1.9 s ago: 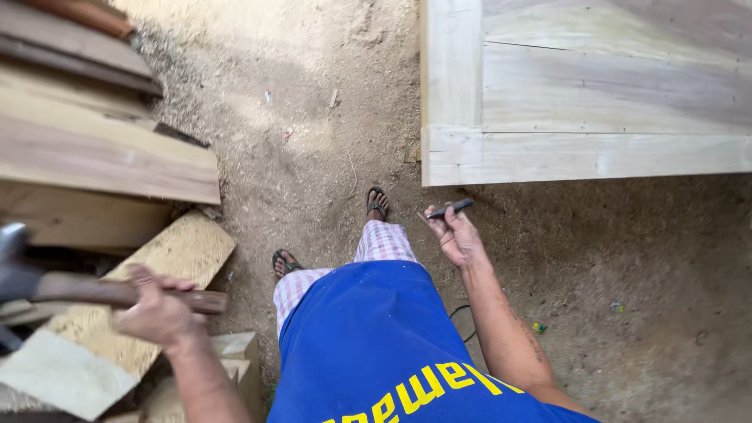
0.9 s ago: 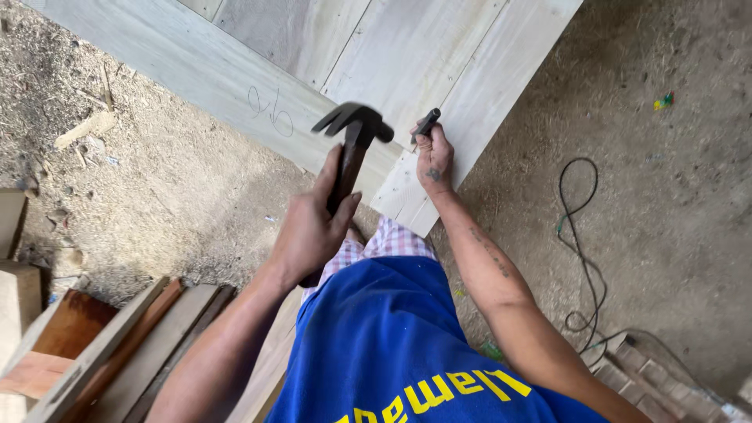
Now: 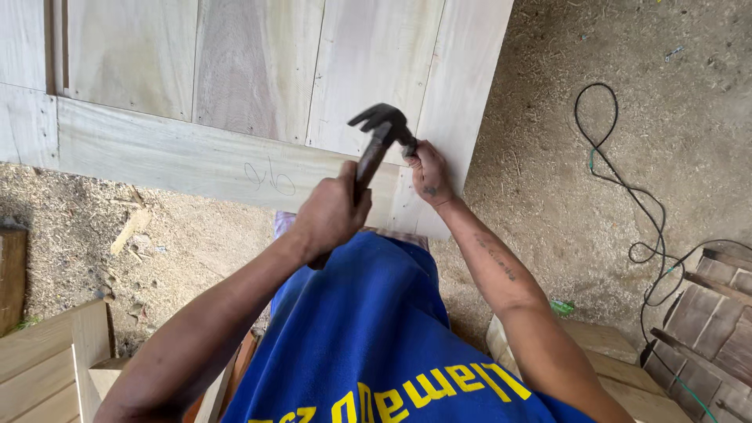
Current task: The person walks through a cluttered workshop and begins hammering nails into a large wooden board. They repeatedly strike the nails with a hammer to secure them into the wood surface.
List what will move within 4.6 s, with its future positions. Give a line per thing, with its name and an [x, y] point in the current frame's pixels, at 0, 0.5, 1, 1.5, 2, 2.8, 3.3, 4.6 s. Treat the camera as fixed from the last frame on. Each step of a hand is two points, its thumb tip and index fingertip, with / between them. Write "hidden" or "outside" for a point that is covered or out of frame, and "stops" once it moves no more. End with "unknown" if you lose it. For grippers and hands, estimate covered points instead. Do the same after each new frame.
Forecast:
claw hammer with wooden handle: [368, 165] [284, 135] [319, 141] [310, 128] [220, 166] [227, 106] [191, 132] [199, 104]
dark metal nail punch: [410, 149] [363, 126] [364, 135] [357, 132] [320, 118] [310, 129] [303, 131] [290, 126]
left hand: [367, 186]/[354, 171] [300, 151]/[281, 159] [326, 159]/[310, 159] [315, 163]/[298, 163] [241, 197]/[238, 195] [235, 165]/[214, 124] [210, 163]/[201, 164] [210, 156]/[197, 149]
right hand: [411, 151]/[407, 152] [360, 132]/[357, 130] [365, 138]/[362, 137] [362, 138]/[357, 134] [319, 130]/[316, 127] [313, 130]/[309, 129] [301, 132]/[298, 131] [292, 132]/[292, 129]

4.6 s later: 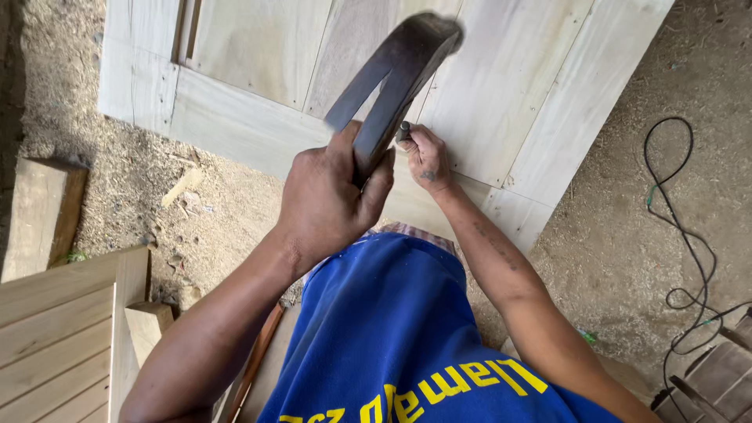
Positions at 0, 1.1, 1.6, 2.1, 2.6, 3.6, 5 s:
claw hammer with wooden handle: [382, 118] [305, 76] [277, 96] outside [187, 30] [190, 30] [124, 48]
dark metal nail punch: [403, 132] [368, 118] [374, 103] [323, 98] [317, 98] [299, 80] [251, 74]
left hand: [381, 170]/[364, 158] [301, 106]/[294, 78] [276, 123]/[263, 122] [91, 7]/[76, 15] [180, 82]/[179, 80] [191, 63]/[173, 45] [137, 62]/[127, 64]
right hand: [404, 138]/[404, 135] [367, 124]/[366, 117] [368, 111]/[373, 106] [319, 102]/[320, 96] [318, 104]/[318, 102] [301, 87]/[300, 83] [256, 77]/[249, 69]

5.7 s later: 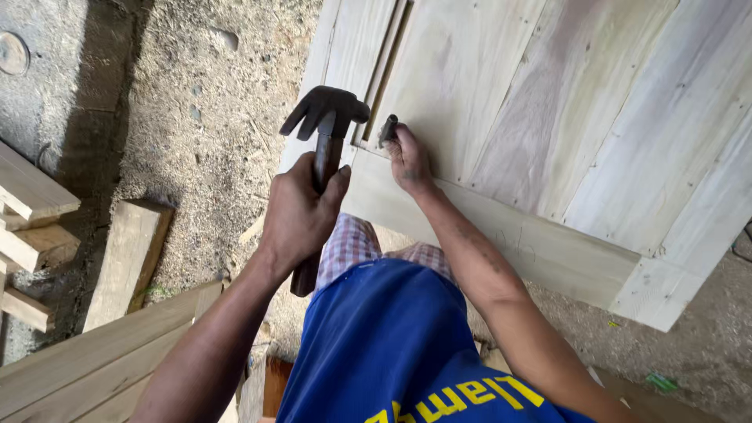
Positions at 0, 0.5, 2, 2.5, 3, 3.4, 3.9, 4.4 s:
claw hammer with wooden handle: [327, 159] [311, 80] [504, 232] [565, 217] [607, 202] [680, 261] outside outside
dark metal nail punch: [387, 130] [376, 117] hidden outside outside [692, 144] [694, 167] [685, 172]
left hand: [341, 178]/[328, 189] [347, 119]/[345, 106] [506, 249]/[486, 237] [578, 227]/[550, 225] [624, 209]/[598, 210] [707, 266]/[680, 273] outside outside
right hand: [389, 145]/[389, 137] [381, 125]/[378, 117] [578, 416]/[579, 416] outside outside [692, 157]/[684, 149] [697, 173]/[690, 174] [695, 168]/[684, 173]

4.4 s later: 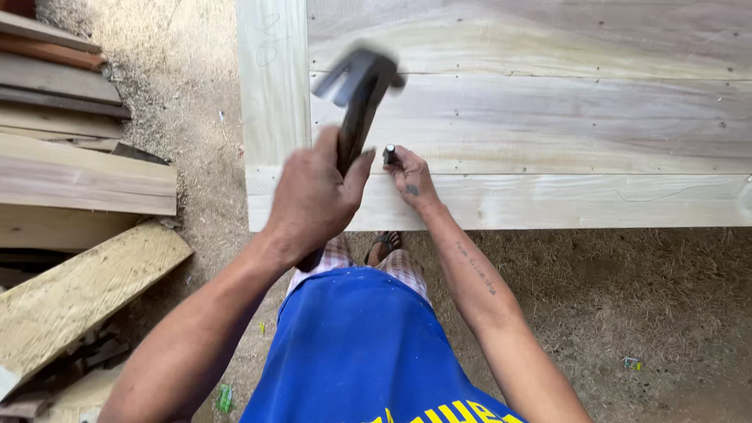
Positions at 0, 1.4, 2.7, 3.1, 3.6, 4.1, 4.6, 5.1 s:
claw hammer with wooden handle: [354, 129] [468, 132] [444, 130] outside outside [435, 99] outside outside
dark metal nail punch: [389, 155] [474, 159] [471, 95] [475, 87] [480, 77] [486, 67] [474, 57] [468, 57]
left hand: [365, 162]/[346, 161] [476, 156]/[456, 148] [455, 151]/[435, 154] [560, 26]/outside [533, 38]/outside [447, 126]/[417, 79] outside [515, 13]/outside
right hand: [395, 163]/[388, 152] [465, 164]/[466, 158] [466, 106]/[466, 101] [468, 102]/[468, 99] [471, 112]/[464, 107] [477, 71]/[476, 64] [468, 66]/[468, 63] [470, 67]/[470, 66]

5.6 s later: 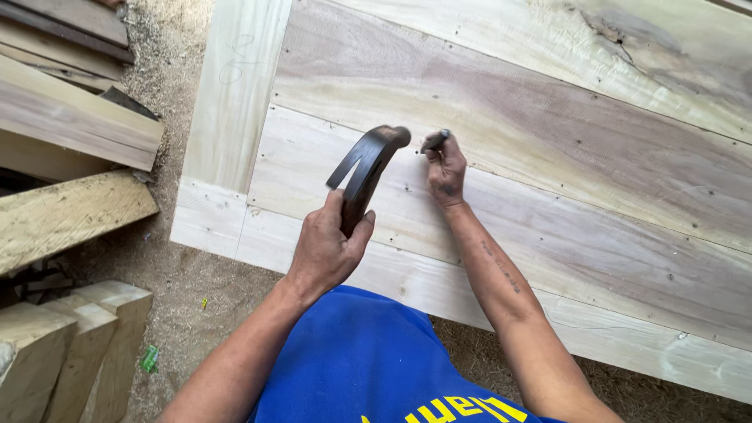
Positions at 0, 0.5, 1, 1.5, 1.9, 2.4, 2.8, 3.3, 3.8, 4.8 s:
claw hammer with wooden handle: [361, 188] [398, 74] [420, 74] [362, 141] outside outside [383, 80] outside outside outside
dark metal nail punch: [434, 141] [429, 129] [431, 125] [458, 114] [449, 74] [462, 65] [472, 57] [467, 15] [458, 28] [464, 3]
left hand: [371, 211]/[360, 193] [411, 111]/[392, 27] [416, 116]/[414, 60] [368, 155]/[357, 135] outside [449, 22]/outside [387, 101]/[376, 106] outside outside outside
right hand: [432, 142]/[433, 137] [426, 131]/[427, 125] [434, 129]/[430, 124] [449, 118]/[452, 108] [445, 76]/[444, 72] [449, 99]/[443, 87] [462, 64]/[461, 57] [458, 20]/[456, 21] [456, 34]/[452, 29] [464, 28]/[461, 19]

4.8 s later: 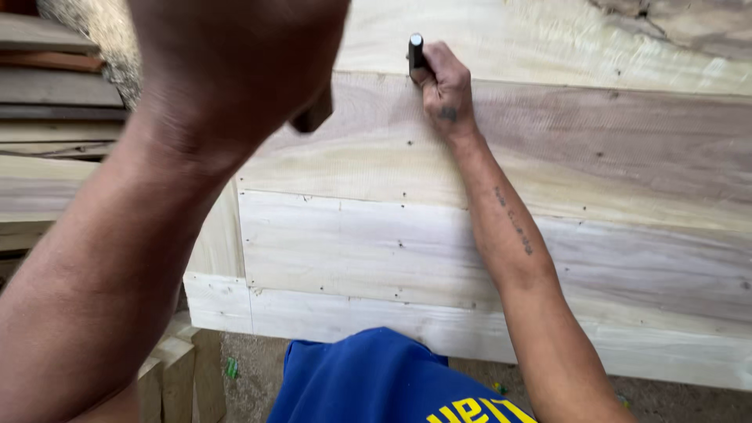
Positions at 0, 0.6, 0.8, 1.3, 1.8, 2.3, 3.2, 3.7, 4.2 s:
claw hammer with wooden handle: [313, 112] [313, 79] [314, 73] [317, 58] [320, 43] outside outside outside outside
dark metal nail punch: [416, 55] [429, 54] [428, 52] [430, 13] outside outside outside outside outside
left hand: [371, 57]/[356, 58] [332, 111]/[322, 119] outside/[262, 46] [369, 44]/[348, 40] [334, 91]/[319, 52] outside outside outside outside
right hand: [424, 81]/[416, 75] [423, 59]/[418, 59] [419, 58]/[418, 59] [420, 55]/[416, 61] outside outside outside outside outside

